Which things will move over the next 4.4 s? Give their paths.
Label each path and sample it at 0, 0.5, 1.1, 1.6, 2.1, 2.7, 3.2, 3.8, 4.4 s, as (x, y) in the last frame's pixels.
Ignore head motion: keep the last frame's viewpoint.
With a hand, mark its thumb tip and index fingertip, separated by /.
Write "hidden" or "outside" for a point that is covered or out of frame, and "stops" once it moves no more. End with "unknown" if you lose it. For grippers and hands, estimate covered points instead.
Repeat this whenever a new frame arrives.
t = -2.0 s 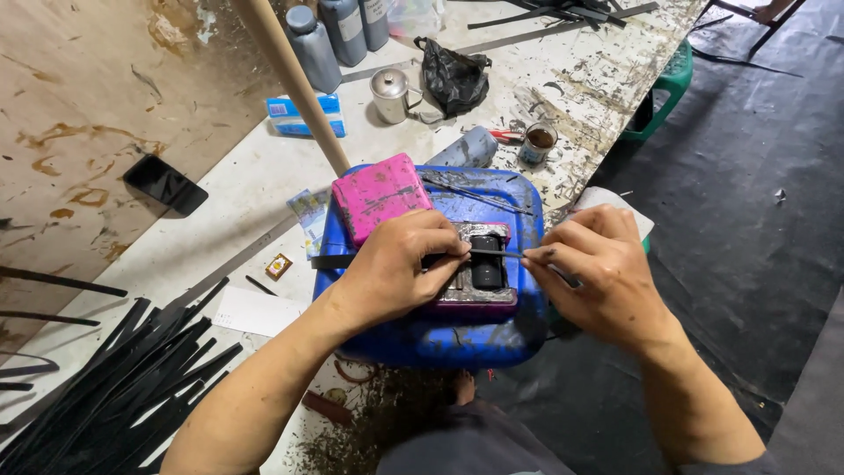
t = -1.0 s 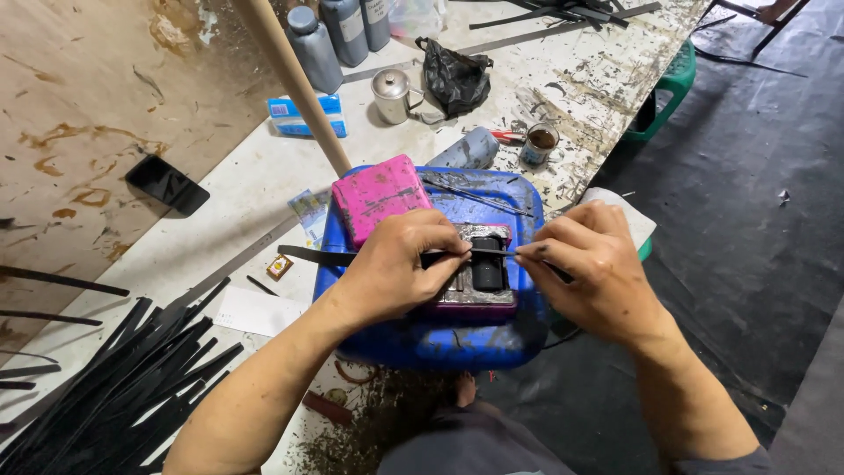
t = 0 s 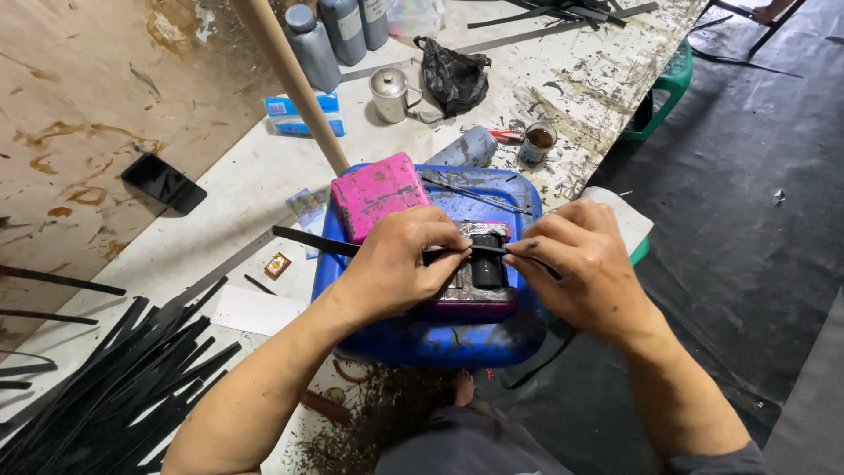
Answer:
black leather strap: (488, 248) (488, 250) (482, 249) (484, 248) (484, 251) (501, 251) (506, 251) (519, 252) (535, 251)
left hand: (460, 256)/(462, 256) (463, 256)/(465, 256) (465, 257)/(467, 256) (464, 255)/(469, 255) (464, 257)/(468, 254) (463, 256)/(467, 255) (465, 254)/(466, 255) (472, 256)/(486, 263) (488, 256)/(499, 254)
right hand: (510, 250)/(518, 260) (508, 250)/(516, 255) (498, 249)/(508, 257) (500, 248)/(510, 258) (501, 249)/(510, 257) (522, 253)/(533, 260) (528, 251)/(541, 261) (541, 252)/(550, 261) (556, 242)/(576, 256)

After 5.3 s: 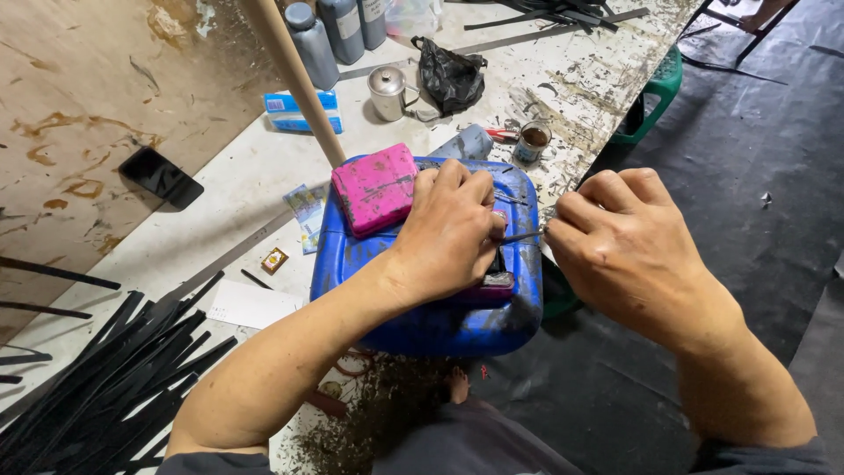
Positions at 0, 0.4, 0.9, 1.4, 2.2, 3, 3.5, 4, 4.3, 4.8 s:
black leather strap: (530, 235) (527, 237) (561, 249) (557, 276) (539, 348) (564, 373) outside outside outside outside
left hand: (492, 240)/(487, 241) (493, 245)/(493, 244) (510, 293)/(479, 239) (504, 322)/(463, 256) (527, 352)/(513, 373) (556, 392)/(557, 406) outside outside outside outside
right hand: (555, 212)/(576, 248) (553, 218)/(571, 253) (586, 248)/(603, 267) (573, 288)/(588, 297) (559, 369)/(549, 365) (600, 375)/(563, 384) (557, 472)/outside outside outside outside

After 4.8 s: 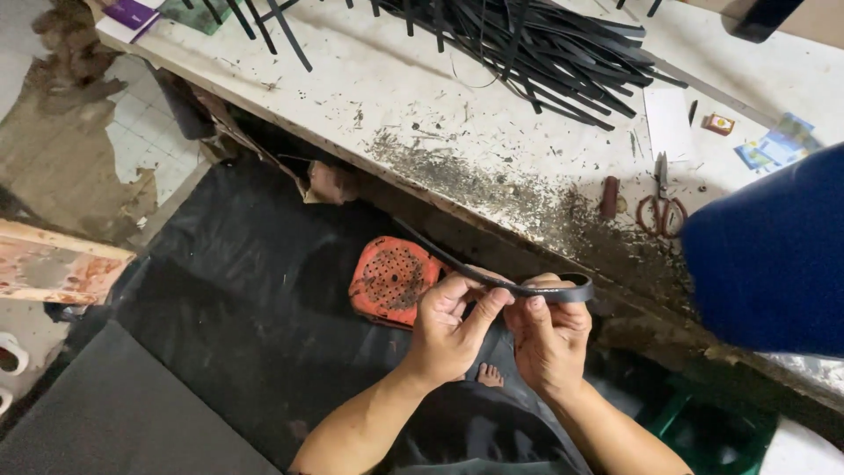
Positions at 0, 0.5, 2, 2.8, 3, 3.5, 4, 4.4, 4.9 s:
black leather strap: (508, 288) (492, 289) (446, 319) (455, 327) (462, 328) (451, 328) (446, 325) (440, 322) (433, 319)
left hand: (503, 295)/(507, 290) (483, 298)/(488, 291) (455, 328)/(461, 325) (440, 340)/(440, 331) (453, 341)/(460, 343) (434, 345)/(438, 344) (423, 341)/(430, 345) (422, 339)/(431, 344) (405, 341)/(416, 344)
right hand: (533, 298)/(525, 298) (529, 295)/(521, 291) (519, 313)/(513, 312) (521, 319)/(516, 312) (507, 328)/(501, 312) (508, 327)/(503, 319) (502, 319)/(495, 308) (498, 315)/(493, 311) (507, 304)/(504, 297)

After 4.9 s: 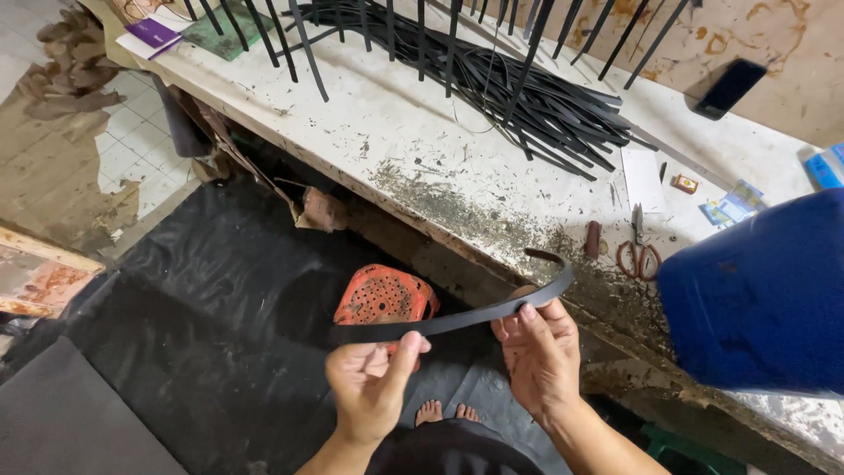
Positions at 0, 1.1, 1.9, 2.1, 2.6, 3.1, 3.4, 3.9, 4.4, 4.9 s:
black leather strap: (448, 322) (417, 298) (415, 233) (412, 204) (384, 143) (376, 116) (367, 108) (367, 22) outside outside
left hand: (422, 340)/(431, 345) (390, 321)/(396, 340) (407, 236)/(396, 266) (406, 198)/(395, 230) (374, 132)/(348, 166) (361, 106)/(348, 131) (354, 94)/(330, 126) (354, 15)/(326, 50) outside outside
right hand: (518, 312)/(514, 305) (479, 281)/(483, 279) (455, 223)/(463, 229) (451, 195)/(466, 206) (431, 134)/(443, 144) (426, 105)/(437, 115) (419, 103)/(426, 110) outside/(439, 9) outside unknown

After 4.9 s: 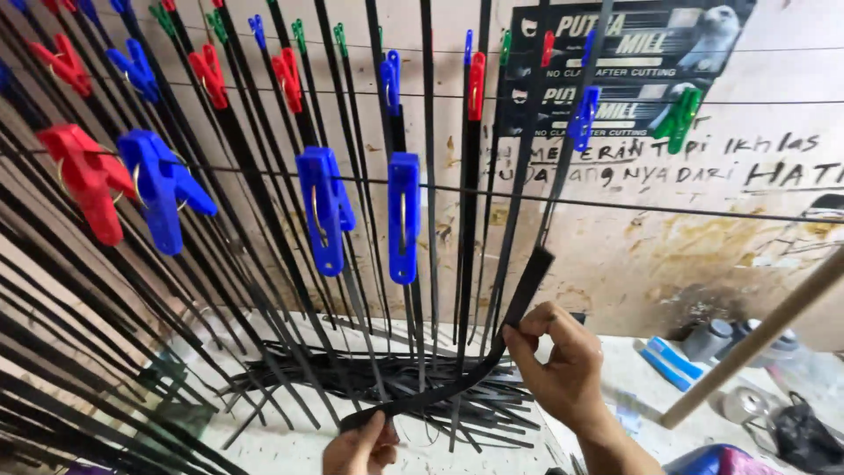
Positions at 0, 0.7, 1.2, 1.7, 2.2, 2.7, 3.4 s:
black leather strap: (442, 392) (476, 356) (511, 341) (547, 322) (537, 303) (522, 294) (524, 290)
blue clothespin: (584, 119) (584, 119) (584, 119) (584, 119) (588, 96) (580, 92) (566, 103)
left hand: (381, 413)/(390, 434) (419, 357)/(420, 379) (549, 236)/(528, 239) (545, 198)/(544, 201) (554, 185)/(549, 197) (548, 175)/(538, 196) (550, 162)/(536, 185)
right hand: (508, 328)/(538, 352) (505, 287)/(520, 310) (543, 284)/(541, 295) (590, 160)/(605, 130) (592, 69)/(582, 64) (590, 56)/(578, 55) (560, 75)/(561, 59)

